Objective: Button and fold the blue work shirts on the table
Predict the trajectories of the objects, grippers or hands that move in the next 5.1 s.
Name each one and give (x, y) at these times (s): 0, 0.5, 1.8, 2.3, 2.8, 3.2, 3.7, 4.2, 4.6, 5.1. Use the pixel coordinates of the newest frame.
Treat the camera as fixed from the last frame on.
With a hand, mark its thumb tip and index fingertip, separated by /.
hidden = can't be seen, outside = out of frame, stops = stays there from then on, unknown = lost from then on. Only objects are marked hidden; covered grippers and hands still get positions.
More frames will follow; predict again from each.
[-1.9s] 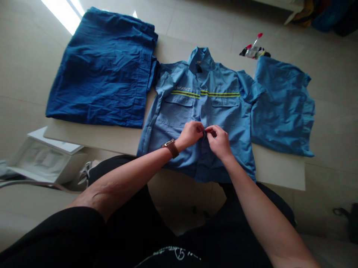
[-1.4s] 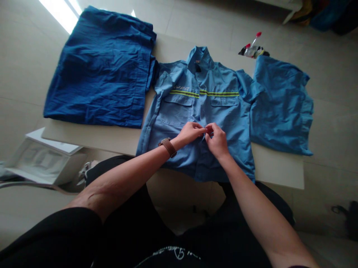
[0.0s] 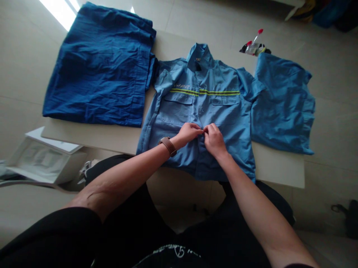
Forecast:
light blue work shirt with yellow stripes: (200, 113) (200, 114) (201, 115) (200, 114) (200, 117) (199, 123) (200, 121) stops
left hand: (204, 132)/(202, 132) (202, 131)/(199, 130) (206, 131)/(201, 132) (203, 132)/(200, 134) (201, 139)/(197, 142) (198, 158)/(194, 159) (198, 134)/(200, 129) (199, 133)/(201, 130) (199, 129)/(202, 130) (200, 129)/(202, 131)
right hand: (205, 133)/(202, 133) (204, 133)/(202, 133) (207, 127)/(207, 128) (205, 128)/(207, 131) (204, 132)/(205, 135) (199, 135)/(195, 128) (206, 134)/(208, 128) (205, 130)/(205, 130) (209, 134)/(206, 130) (204, 134)/(202, 131)

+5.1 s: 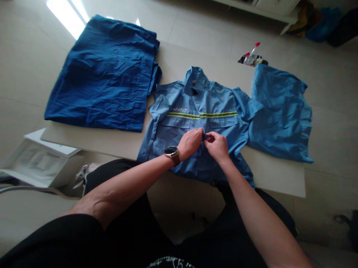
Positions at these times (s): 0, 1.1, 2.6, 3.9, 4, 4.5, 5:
light blue work shirt with yellow stripes: (200, 127) (200, 125) (202, 141) stops
right hand: (205, 140)/(203, 137) (206, 133)/(207, 136) (207, 132)/(208, 133) (203, 134)/(202, 135) (203, 135)/(202, 136) (203, 135)/(203, 137) (202, 132)/(206, 134)

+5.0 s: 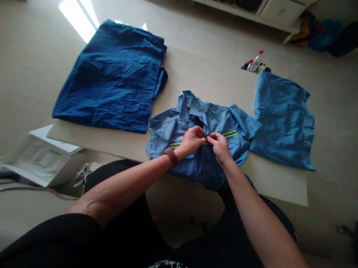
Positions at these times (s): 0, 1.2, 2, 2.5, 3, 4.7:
light blue work shirt with yellow stripes: (205, 147) (196, 147) (203, 150) (200, 150) stops
left hand: (203, 140)/(204, 136) (183, 131)/(184, 125) (180, 113)/(181, 114) unknown
right hand: (205, 136)/(209, 138) (191, 115)/(190, 116) (218, 113)/(224, 111) (206, 104)/(204, 104) (210, 101)/(211, 101) (202, 128)/(205, 117)

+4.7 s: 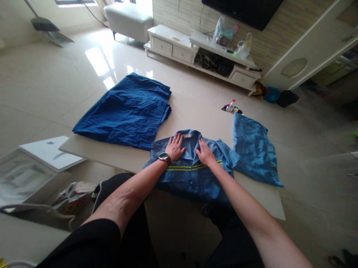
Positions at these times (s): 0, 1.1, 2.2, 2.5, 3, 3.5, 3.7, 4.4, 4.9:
light blue work shirt with yellow stripes: (194, 170) (194, 173) (190, 173) (194, 160) (194, 155) (193, 153) (194, 157) (193, 156) (193, 155)
left hand: (187, 147)/(184, 136) (161, 162)/(155, 154) (159, 152)/(161, 147) (171, 111)/(169, 104) (185, 139)/(188, 132) unknown
right hand: (196, 150)/(198, 141) (226, 156)/(231, 156) (222, 161)/(223, 159) (230, 126)/(235, 124) (209, 147)/(208, 141) (226, 195)/(229, 204) (227, 199)/(230, 203) (224, 181)/(222, 173) (225, 182)/(222, 173)

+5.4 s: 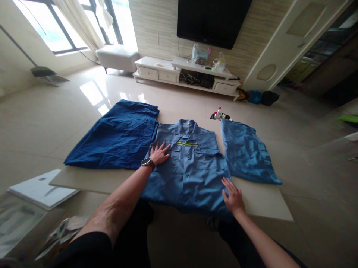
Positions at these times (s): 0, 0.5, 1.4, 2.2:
left hand: (170, 154)/(170, 145) (170, 155)/(170, 145) (168, 152)/(169, 145) (208, 167)/(208, 159)

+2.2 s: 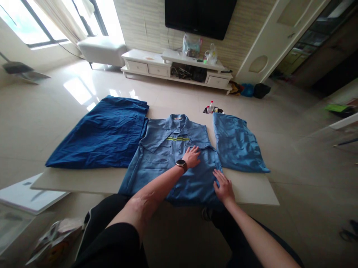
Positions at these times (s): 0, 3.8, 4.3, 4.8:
light blue work shirt with yellow stripes: (175, 158) (191, 189) (246, 162) (258, 137)
left hand: (200, 160)/(201, 153) (123, 176)/(118, 173) (189, 116)/(186, 116) (217, 96)/(210, 96)
right hand: (215, 181)/(212, 172) (255, 193)/(257, 189) unknown

